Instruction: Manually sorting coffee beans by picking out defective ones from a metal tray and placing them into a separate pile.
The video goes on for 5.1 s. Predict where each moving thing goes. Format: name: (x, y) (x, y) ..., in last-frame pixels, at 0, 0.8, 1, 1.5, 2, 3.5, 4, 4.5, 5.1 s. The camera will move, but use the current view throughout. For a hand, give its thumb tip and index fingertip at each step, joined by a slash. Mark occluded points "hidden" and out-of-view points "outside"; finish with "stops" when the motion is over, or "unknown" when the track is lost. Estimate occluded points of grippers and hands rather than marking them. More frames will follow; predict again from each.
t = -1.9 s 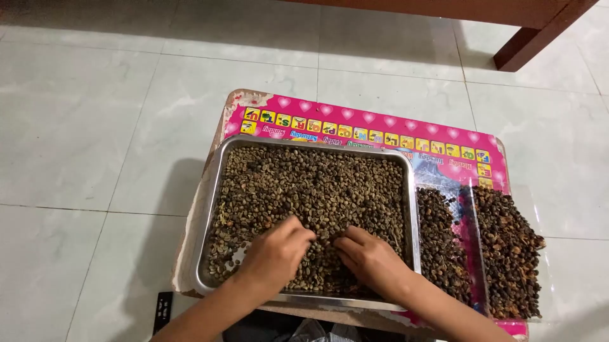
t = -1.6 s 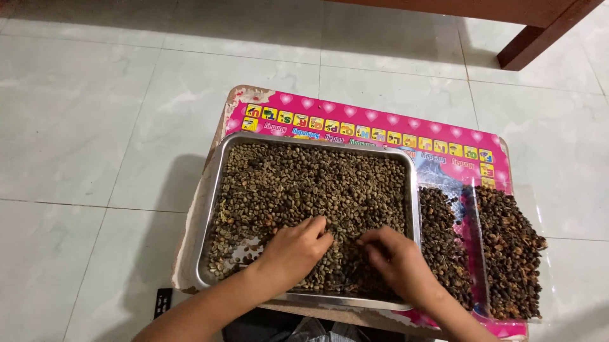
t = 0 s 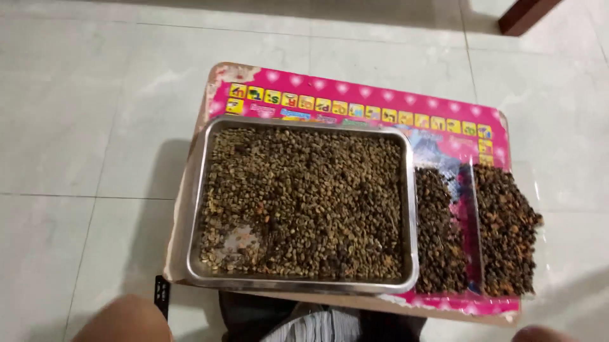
small handful of dark coffee beans: hidden hidden hidden hidden hidden hidden (225, 198) (222, 208) (219, 220)
left hand: (198, 305)/(205, 298) (300, 200)/(301, 194) (303, 201)/(302, 197) (284, 160)/(294, 172) (309, 171)/(303, 168) (268, 189)/(270, 182) (232, 173)/(232, 189) (256, 212)/(258, 200) (212, 204)/(221, 205)
right hand: (466, 299)/(460, 289) (358, 210)/(356, 209) (368, 188)/(351, 186) (361, 181)/(353, 177) (326, 164)/(322, 159) (336, 175)/(324, 159) (276, 207)/(275, 199) (309, 185)/(298, 190) (275, 210)/(275, 209)

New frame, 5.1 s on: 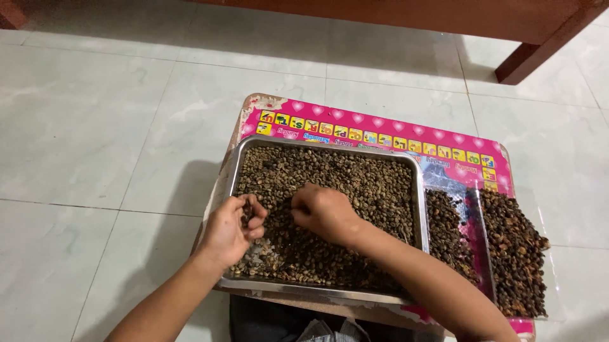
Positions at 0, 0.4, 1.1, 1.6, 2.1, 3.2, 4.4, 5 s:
small handful of dark coffee beans: (247, 213) (332, 208) hidden hidden hidden hidden hidden hidden
left hand: (243, 198)/(251, 199) (328, 193)/(338, 187) (334, 255)/(342, 231) (278, 221)/(298, 208) (295, 219)/(303, 218) (312, 213)/(315, 210) (293, 174)/(300, 175) (307, 186)/(304, 185)
right hand: (299, 209)/(298, 208) (359, 207)/(346, 206) (436, 249)/(438, 220) (335, 229)/(312, 194) (382, 224)/(373, 221) (352, 202)/(355, 196) (385, 182)/(380, 174) (345, 186)/(345, 184)

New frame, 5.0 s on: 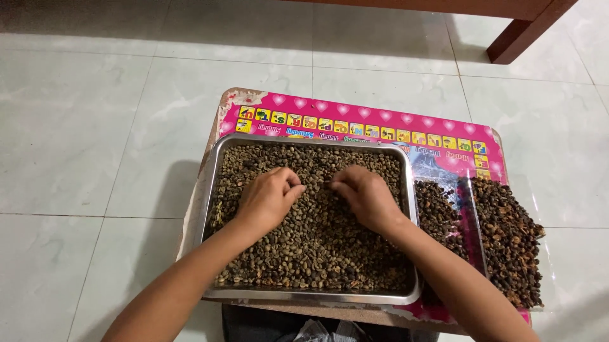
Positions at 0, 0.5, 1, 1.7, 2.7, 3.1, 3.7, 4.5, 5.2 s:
left hand: (297, 187)/(295, 186) (290, 161)/(290, 176) (296, 172)/(294, 180) (280, 178)/(280, 182) (270, 152)/(279, 162) (293, 173)/(286, 166) (288, 162)/(289, 171) (294, 165)/(293, 169) (477, 214)/(455, 216)
right hand: (337, 185)/(336, 183) (333, 182)/(332, 180) (363, 161)/(353, 160) (347, 172)/(338, 181) (309, 171)/(309, 171) (375, 160)/(364, 154) (365, 157)/(359, 160) (358, 158)/(352, 164) (469, 212)/(457, 191)

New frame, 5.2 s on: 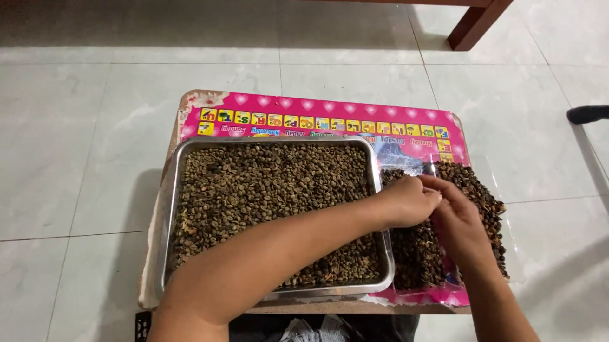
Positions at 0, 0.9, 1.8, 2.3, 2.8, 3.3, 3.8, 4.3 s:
left hand: (440, 202)/(422, 204) (331, 210)/(334, 214) (320, 207)/(321, 204) (319, 227)/(321, 223) (306, 208)/(308, 210) (302, 192)/(301, 210) (296, 220)/(300, 214) (314, 208)/(312, 219)
right hand: (434, 199)/(422, 180) (375, 233)/(377, 226) (357, 225)/(362, 222) (358, 218)/(349, 217) (367, 213)/(361, 210) (332, 211)/(327, 206) (350, 209)/(345, 202) (384, 215)/(379, 211)

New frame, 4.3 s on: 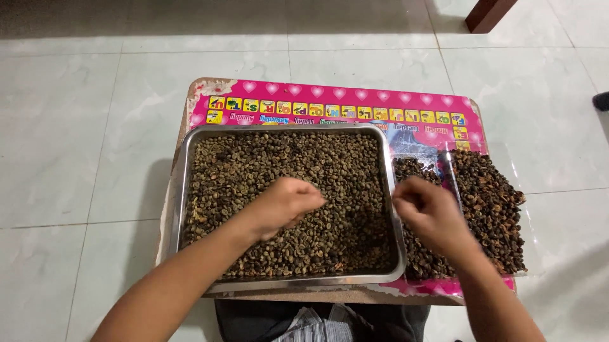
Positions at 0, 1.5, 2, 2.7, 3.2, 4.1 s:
left hand: (322, 200)/(321, 210) (292, 237)/(302, 234) (310, 227)/(317, 226) (292, 213)/(298, 201) (283, 199)/(294, 205) (262, 187)/(270, 194)
right hand: (394, 206)/(390, 202) (350, 258)/(348, 254) (337, 225)/(332, 222) (333, 234)/(329, 233) (319, 235)/(319, 232) (324, 235)/(323, 232)

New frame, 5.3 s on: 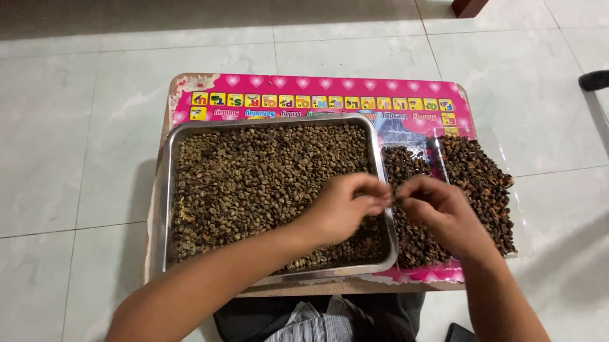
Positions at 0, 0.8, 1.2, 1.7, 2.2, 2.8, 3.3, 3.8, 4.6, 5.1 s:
left hand: (370, 201)/(385, 186) (296, 218)/(301, 219) (307, 219)/(313, 219) (297, 218)/(295, 219) (294, 205)/(303, 218) (335, 230)/(337, 222) (331, 198)/(330, 210) (325, 184)/(339, 177) (295, 241)/(297, 235) (295, 230)/(286, 232)
right hand: (404, 208)/(396, 201) (344, 209)/(339, 207) (370, 207)/(354, 191) (347, 214)/(345, 210) (345, 234)/(342, 226) (413, 214)/(417, 210) (378, 227)/(370, 218) (367, 222)/(352, 207) (527, 264)/(520, 257) unknown

